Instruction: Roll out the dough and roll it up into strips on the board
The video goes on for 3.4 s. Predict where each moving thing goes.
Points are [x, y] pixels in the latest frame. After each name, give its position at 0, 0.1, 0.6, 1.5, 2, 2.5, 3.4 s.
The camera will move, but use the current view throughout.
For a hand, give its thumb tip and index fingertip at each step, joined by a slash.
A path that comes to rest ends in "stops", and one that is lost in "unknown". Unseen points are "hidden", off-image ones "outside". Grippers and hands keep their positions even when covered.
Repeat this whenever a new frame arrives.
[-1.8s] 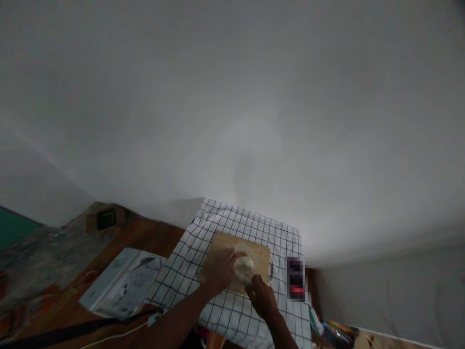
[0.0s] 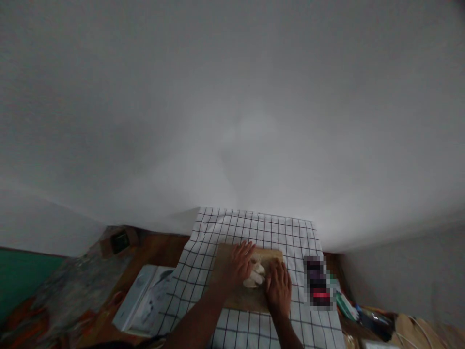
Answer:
thin wooden rolling pin: [262, 273] [261, 277] [254, 287] [256, 279] stops
left hand: [249, 262]/[256, 248] [246, 266]/[253, 251] [241, 282]/[248, 266] [245, 269]/[252, 252] [245, 259]/[253, 247] [245, 260]/[254, 248] [244, 264]/[250, 253]
right hand: [270, 277]/[272, 264] [270, 279]/[270, 265] [264, 294]/[265, 277] [267, 278]/[265, 263] [270, 273]/[265, 261] [269, 268]/[264, 258] [269, 276]/[268, 261]

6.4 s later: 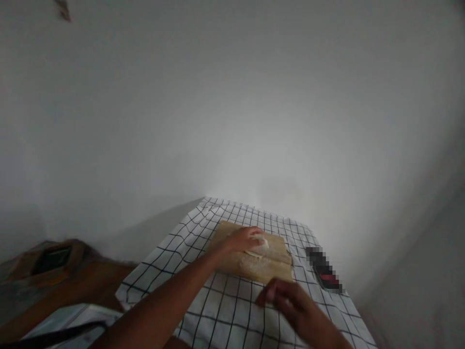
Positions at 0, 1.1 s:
left hand: [263, 245]/[264, 235] [260, 230]/[254, 237]

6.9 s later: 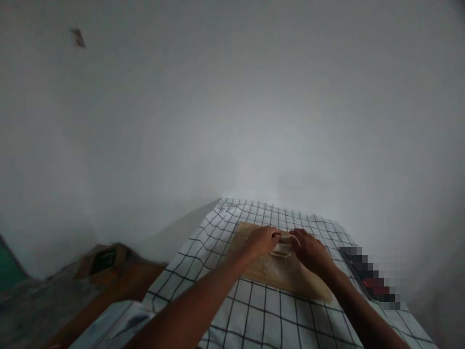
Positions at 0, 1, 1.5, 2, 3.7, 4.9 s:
left hand: [281, 237]/[282, 240] [271, 233]/[272, 230] [269, 233]/[270, 229] [266, 225]/[267, 223] [273, 229]/[274, 229] [277, 229]/[275, 231]
right hand: [294, 238]/[289, 236] [293, 237]/[293, 241] [293, 239]/[291, 240] [293, 239]/[292, 240] [298, 234]/[301, 242] [299, 239]/[299, 245]

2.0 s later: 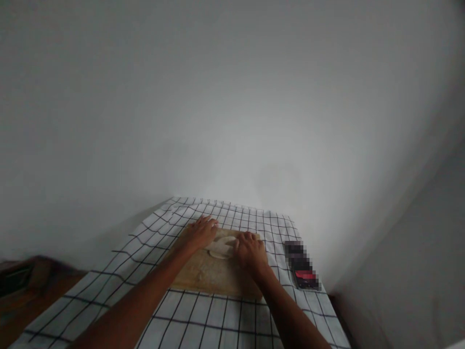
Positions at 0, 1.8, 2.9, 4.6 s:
left hand: [214, 228]/[217, 225] [219, 232]/[222, 231] [225, 231]/[224, 233] [222, 230]/[223, 234]

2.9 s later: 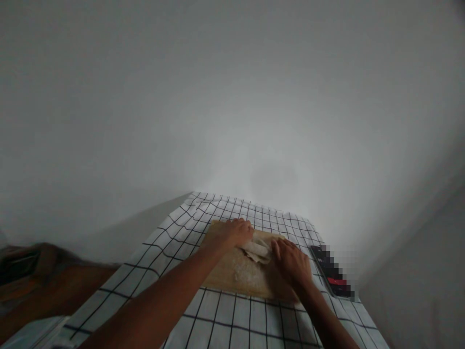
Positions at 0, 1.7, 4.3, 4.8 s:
white dough: [256, 251] [256, 248] [258, 245] [258, 239]
thin wooden rolling pin: [261, 244] [260, 245] [264, 235] [263, 231]
left hand: [253, 229]/[250, 231] [251, 229]/[250, 233] [256, 220]/[247, 228] unknown
right hand: [275, 242]/[273, 247] [270, 251]/[270, 244] [275, 229]/[274, 234] [273, 223]/[273, 231]

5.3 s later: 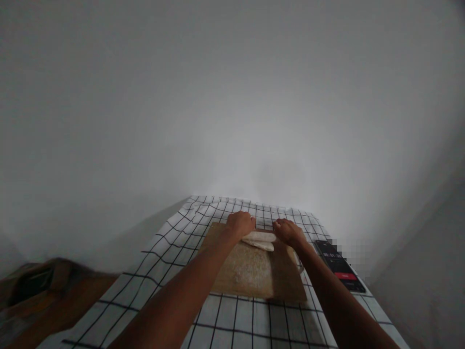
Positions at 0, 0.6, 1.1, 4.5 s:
white dough: [259, 239] [261, 245] [263, 246] [261, 252]
thin wooden rolling pin: [264, 232] [267, 239] [268, 250] [266, 261]
right hand: [276, 222]/[275, 229] [280, 237]/[277, 239] [280, 250]/[276, 252] [268, 269]/[276, 264]

